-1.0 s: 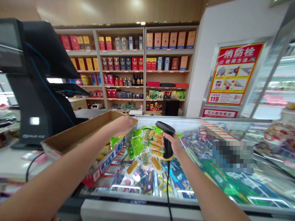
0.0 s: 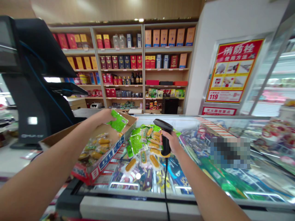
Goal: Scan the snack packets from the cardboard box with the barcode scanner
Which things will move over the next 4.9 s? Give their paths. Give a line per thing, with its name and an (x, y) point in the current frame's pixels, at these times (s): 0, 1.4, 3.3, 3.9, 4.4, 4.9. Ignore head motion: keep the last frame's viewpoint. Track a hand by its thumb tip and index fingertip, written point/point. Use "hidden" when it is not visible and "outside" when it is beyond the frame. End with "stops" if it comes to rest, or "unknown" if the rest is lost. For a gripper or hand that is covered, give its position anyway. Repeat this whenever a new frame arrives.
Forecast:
black and yellow barcode scanner: (165, 136) (164, 139) (171, 131) (169, 131) (164, 138) (164, 140)
green snack packet: (118, 122) (141, 129) hidden hidden hidden hidden
clear-wrapped yellow snack packet: hidden (119, 136) hidden (127, 119) (139, 129) (141, 130)
left hand: (117, 120)/(115, 118) (140, 130)/(137, 128) unknown
right hand: (161, 131)/(160, 135) (158, 134)/(159, 141) (168, 127)/(167, 132) (166, 128)/(165, 132) (159, 135)/(159, 139) (157, 138)/(159, 143)

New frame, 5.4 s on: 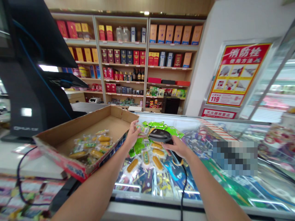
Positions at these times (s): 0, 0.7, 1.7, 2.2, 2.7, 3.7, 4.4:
black and yellow barcode scanner: (168, 143) (168, 143) (183, 130) (179, 131) (178, 131) (173, 135) (168, 142)
clear-wrapped yellow snack packet: (143, 130) (144, 130) (151, 119) hidden hidden hidden hidden
clear-wrapped yellow snack packet: hidden hidden hidden hidden (115, 117) (150, 132) (147, 129)
left hand: (143, 128)/(138, 122) (143, 128)/(139, 123) (153, 118)/(151, 117) unknown
right hand: (161, 145)/(164, 149) (161, 145)/(165, 147) (183, 124)/(180, 127) (179, 126)/(176, 128) (177, 126)/(175, 129) (170, 130)/(168, 133) (163, 139)/(162, 142)

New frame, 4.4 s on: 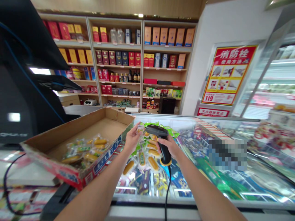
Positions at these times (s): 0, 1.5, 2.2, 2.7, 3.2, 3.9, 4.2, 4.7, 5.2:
black and yellow barcode scanner: (162, 142) (171, 133) (177, 130) (173, 132) (172, 132) (167, 138) (162, 144) stops
clear-wrapped yellow snack packet: (142, 130) (146, 132) (159, 127) hidden hidden hidden hidden hidden hidden
clear-wrapped yellow snack packet: (100, 142) (100, 142) (100, 142) (100, 142) (119, 137) (145, 131) (137, 128) stops
left hand: (144, 132)/(141, 122) (146, 133)/(146, 126) (158, 126)/(161, 121) (106, 134)/(105, 130) unknown
right hand: (158, 139)/(157, 142) (169, 128)/(166, 130) (177, 124)/(174, 126) (173, 126)/(170, 128) (171, 126)/(169, 129) (163, 132)/(161, 135) (156, 141)/(157, 144) (154, 143)/(156, 146) (154, 143)/(155, 145)

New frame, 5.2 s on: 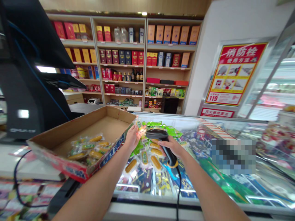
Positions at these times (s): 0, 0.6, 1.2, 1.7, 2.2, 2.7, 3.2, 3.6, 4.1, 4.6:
black and yellow barcode scanner: (165, 144) (167, 140) (172, 134) (171, 133) (170, 134) (170, 135) (164, 142) stops
clear-wrapped yellow snack packet: hidden hidden hidden hidden (113, 112) (141, 128) (144, 132) (144, 132) (144, 132) hidden
left hand: (139, 124)/(140, 125) (142, 126)/(141, 125) (144, 131)/(146, 127) unknown
right hand: (157, 142)/(158, 144) (161, 135)/(160, 138) (169, 128)/(166, 130) (168, 129)/(167, 133) (167, 129)/(165, 132) (165, 130)/(164, 134) (159, 138)/(159, 142) (158, 139)/(158, 143) (158, 139)/(158, 142) (159, 137)/(158, 140)

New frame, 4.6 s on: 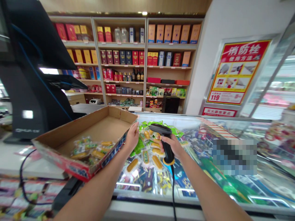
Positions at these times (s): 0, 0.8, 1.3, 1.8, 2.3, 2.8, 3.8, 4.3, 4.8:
clear-wrapped yellow snack packet: hidden hidden (111, 117) (142, 129) (142, 128) (142, 129) hidden hidden hidden
right hand: (160, 137)/(159, 139) (164, 132)/(162, 135) (164, 132)/(163, 136) (161, 137)/(162, 141) (157, 141)/(160, 146) (158, 141)/(160, 146) (162, 136)/(162, 139) stops

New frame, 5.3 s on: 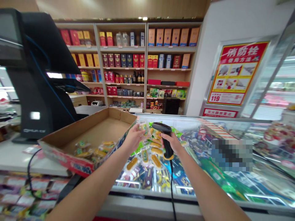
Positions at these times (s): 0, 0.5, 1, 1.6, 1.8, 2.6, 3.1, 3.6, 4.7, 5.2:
clear-wrapped yellow snack packet: (109, 144) (109, 144) (109, 144) (109, 144) (109, 144) (109, 144) (110, 139) (127, 118) (143, 131) (143, 131)
left hand: (147, 130)/(145, 124) (149, 136)/(146, 128) (149, 136)/(145, 129) (142, 132)/(139, 127) (138, 132)/(139, 127) (107, 144)/(108, 141) (107, 143)/(107, 140) (126, 117)/(128, 118) (147, 134)/(144, 125) (147, 133)/(144, 124)
right hand: (160, 134)/(161, 138) (158, 138)/(158, 141) (158, 138)/(159, 141) (159, 134)/(160, 139) (160, 133)/(161, 138) (160, 133)/(161, 138) (160, 133)/(161, 138) (160, 133)/(161, 138) (156, 138)/(157, 141) (156, 139)/(158, 143)

